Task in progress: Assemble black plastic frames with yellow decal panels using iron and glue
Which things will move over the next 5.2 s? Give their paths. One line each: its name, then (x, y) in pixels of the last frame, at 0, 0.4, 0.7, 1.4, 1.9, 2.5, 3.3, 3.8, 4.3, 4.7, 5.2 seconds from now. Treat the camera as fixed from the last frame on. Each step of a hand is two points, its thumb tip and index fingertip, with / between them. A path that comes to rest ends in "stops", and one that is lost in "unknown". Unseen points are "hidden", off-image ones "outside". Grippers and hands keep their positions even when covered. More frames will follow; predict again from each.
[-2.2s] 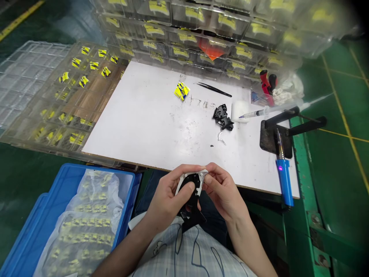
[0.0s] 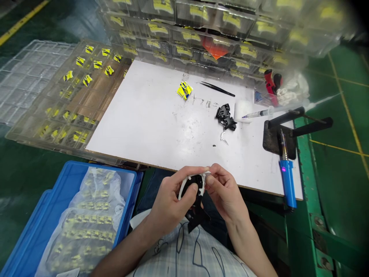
black plastic frame with yellow decal panel: (194, 200) (198, 198) (198, 201) (198, 196) (196, 187) (160, 148) (140, 132) (137, 127) stops
left hand: (199, 181)/(210, 170) (203, 181)/(211, 171) (204, 184)/(214, 174) (202, 180)/(213, 170) (199, 173)/(207, 162) (157, 144)/(143, 139) (139, 133)/(142, 129) outside/(218, 248) (218, 268)/(205, 270) (214, 252)/(209, 244) (213, 253)/(208, 253)
right hand: (207, 176)/(207, 178) (209, 174)/(208, 175) (211, 177)/(206, 177) (209, 173)/(209, 174) (218, 168)/(214, 165) (237, 163)/(227, 164) (249, 182)/(239, 181) (244, 214)/(235, 217) (216, 257)/(213, 262) (218, 256)/(209, 238) (214, 233)/(214, 210)

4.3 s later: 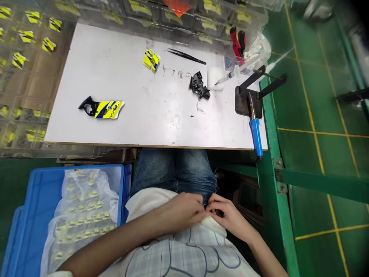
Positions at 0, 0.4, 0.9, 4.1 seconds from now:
left hand: (208, 216)/(198, 222) (205, 208)/(200, 205) (204, 209)/(200, 211) (193, 194)/(193, 195)
right hand: (206, 211)/(205, 215) (209, 211)/(200, 200) (204, 196)/(202, 178) (228, 229)/(219, 220)

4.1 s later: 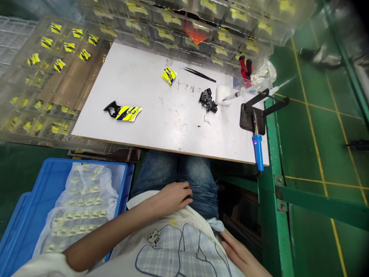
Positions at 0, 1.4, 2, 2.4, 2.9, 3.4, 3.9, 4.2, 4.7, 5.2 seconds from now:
left hand: (193, 200)/(192, 201) (136, 232)/(143, 239) (137, 233)/(144, 225) (140, 230)/(142, 223) (140, 222)/(145, 219) (146, 212)/(150, 214) (147, 214)/(149, 220) (150, 208)/(150, 216) (143, 216)/(148, 224) (155, 211)/(151, 219)
right hand: (224, 240)/(216, 230) (151, 194)/(152, 197) (159, 200)/(160, 196) (157, 197)/(159, 201) (153, 197)/(160, 201) (157, 198)/(160, 202) (155, 200)/(161, 207) (155, 203)/(160, 204) (154, 196)/(159, 202) (154, 208)/(161, 208)

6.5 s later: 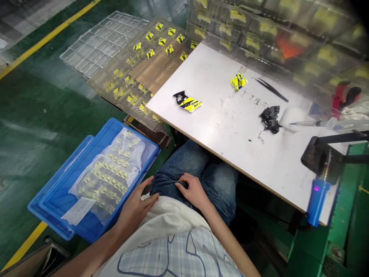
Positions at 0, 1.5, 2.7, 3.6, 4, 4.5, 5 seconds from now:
white tissue: hidden hidden (195, 172) (219, 175) (219, 174) (220, 178) (238, 190)
left hand: (155, 196)/(159, 196) (159, 194)/(162, 198) (191, 161)/(188, 163) (211, 170)/(203, 173) (211, 170)/(208, 163) (202, 157)/(201, 162) (225, 211)/(221, 208)
right hand: (176, 183)/(178, 187) (167, 186)/(174, 196) (208, 166)/(204, 173) (232, 169)/(228, 171) (237, 173)/(234, 173) (249, 190)/(243, 195) (241, 197)/(238, 189)

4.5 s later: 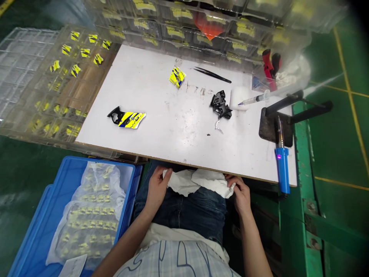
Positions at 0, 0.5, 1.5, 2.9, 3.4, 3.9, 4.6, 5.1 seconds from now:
white tissue: (199, 182) (221, 185) hidden (177, 252) (201, 245) (187, 205) (201, 183) (204, 195)
small white tissue wad: hidden hidden hidden (255, 244) (229, 249) (213, 235) (219, 240) (219, 240)
left hand: (173, 170)/(174, 175) (213, 216)/(208, 216) (219, 236)/(208, 233) (186, 272)/(174, 254) (209, 258)/(190, 259) (201, 190)/(195, 207) (202, 182)/(196, 179) (200, 187)/(195, 187)
right hand: (229, 181)/(227, 187) (225, 191)/(221, 184) (214, 245)/(207, 225) (250, 231)/(235, 252) (216, 248)/(218, 249) (212, 235)/(208, 218) (203, 182)/(206, 184) (199, 190)/(200, 191)

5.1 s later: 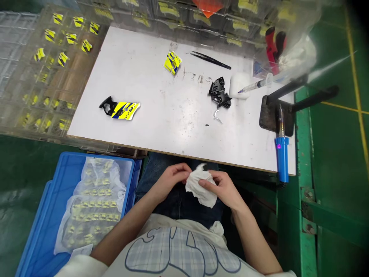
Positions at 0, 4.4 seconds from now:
white tissue: (202, 186) (164, 198)
left hand: (198, 178)/(194, 179) (175, 172)/(171, 187)
right hand: (197, 182)/(198, 183) (147, 205)/(157, 207)

